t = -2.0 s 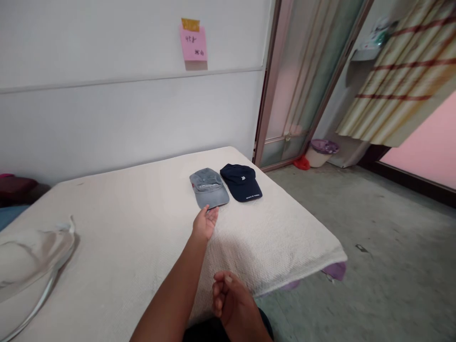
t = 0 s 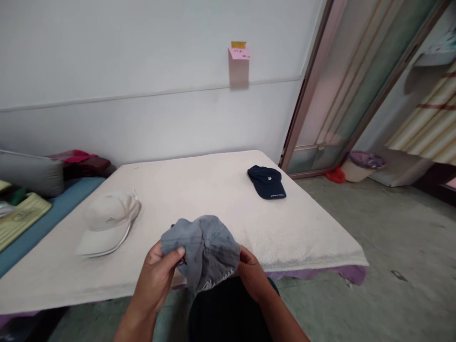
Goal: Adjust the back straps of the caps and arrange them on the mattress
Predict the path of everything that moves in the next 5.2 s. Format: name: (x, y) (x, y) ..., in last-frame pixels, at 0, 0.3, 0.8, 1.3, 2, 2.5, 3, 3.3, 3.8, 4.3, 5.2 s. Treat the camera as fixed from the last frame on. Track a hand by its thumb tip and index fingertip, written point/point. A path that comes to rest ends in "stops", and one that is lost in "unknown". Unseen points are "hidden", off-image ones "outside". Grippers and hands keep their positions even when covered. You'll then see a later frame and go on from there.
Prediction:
gray baseball cap: (203, 252) (223, 264) (234, 289) (247, 324) (234, 329) (232, 333) (235, 334) (236, 329) (236, 338) (236, 334) (234, 337)
left hand: (183, 244)/(184, 226) (207, 259)/(213, 247) (221, 266)/(226, 254) (241, 281)/(241, 265) (229, 280)/(229, 277) (230, 284)/(231, 284) (232, 284)/(234, 285) (230, 281)/(231, 282) (230, 287)/(233, 289) stops
right hand: (231, 260)/(228, 248) (234, 254)/(233, 251) (279, 245)/(280, 242) (252, 277)/(246, 271) (247, 290)/(238, 278) (246, 290)/(236, 288) (246, 283)/(247, 291) (250, 280)/(247, 282) (250, 296)/(243, 294) (245, 286)/(245, 285) (244, 294)/(243, 295)

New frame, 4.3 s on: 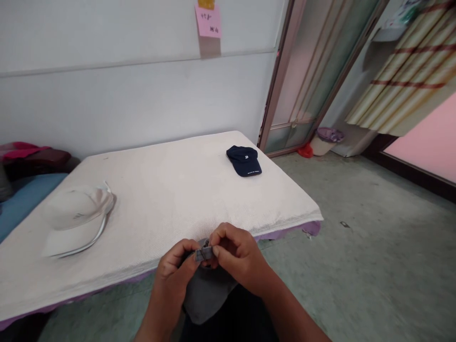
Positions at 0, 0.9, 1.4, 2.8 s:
gray baseball cap: (207, 290) (205, 293) (202, 285) (193, 262)
left hand: (203, 251)/(204, 254) (202, 253)/(203, 257) (196, 248)/(196, 257) (152, 222)/(157, 216)
right hand: (216, 251)/(215, 250) (215, 258)/(213, 258) (214, 240)/(210, 237) (222, 237)/(214, 220)

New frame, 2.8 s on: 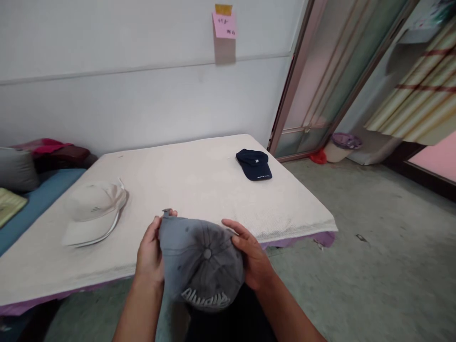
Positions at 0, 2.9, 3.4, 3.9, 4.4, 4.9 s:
gray baseball cap: (204, 263) (85, 210) (87, 211) stops
left hand: (165, 221)/(170, 215) (50, 223)/(54, 219) unknown
right hand: (233, 240)/(225, 223) (225, 224)/(222, 223) (224, 223)/(221, 223) (225, 224)/(223, 223) (255, 194)/(254, 195) (266, 172)/(263, 173)

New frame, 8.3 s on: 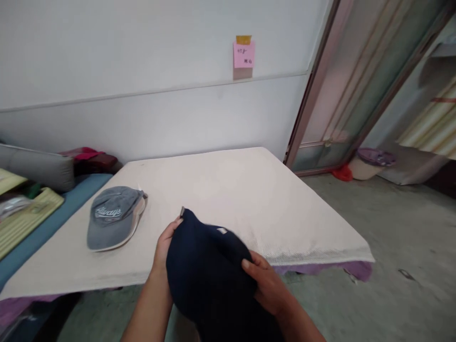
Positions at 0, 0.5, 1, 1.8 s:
navy baseball cap: (208, 269) (197, 261) (189, 256) (112, 205)

